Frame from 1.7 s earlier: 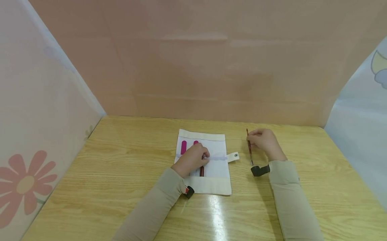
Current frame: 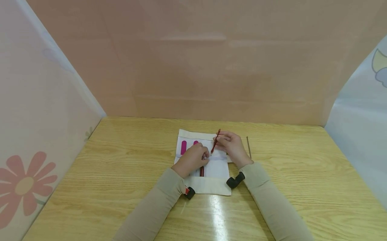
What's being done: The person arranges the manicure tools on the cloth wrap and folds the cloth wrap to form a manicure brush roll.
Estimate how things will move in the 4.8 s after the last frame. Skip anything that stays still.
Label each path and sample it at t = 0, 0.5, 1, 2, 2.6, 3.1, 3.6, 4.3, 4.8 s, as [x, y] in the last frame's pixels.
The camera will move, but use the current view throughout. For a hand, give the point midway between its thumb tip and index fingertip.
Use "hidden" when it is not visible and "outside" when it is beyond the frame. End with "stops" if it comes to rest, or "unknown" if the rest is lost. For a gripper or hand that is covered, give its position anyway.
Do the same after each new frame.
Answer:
thin red-brown nail tool: [215, 141] [212, 144] [212, 145] [211, 153] [211, 164] [210, 169] stops
metal cuticle pusher: [249, 149] [249, 149] [249, 149] [249, 149] [249, 149] [249, 149] [250, 151] [248, 148] [239, 135]
right hand: [221, 136] [217, 138] [217, 136] [215, 143] [214, 153] [240, 137] [254, 150] [252, 148] [242, 130]

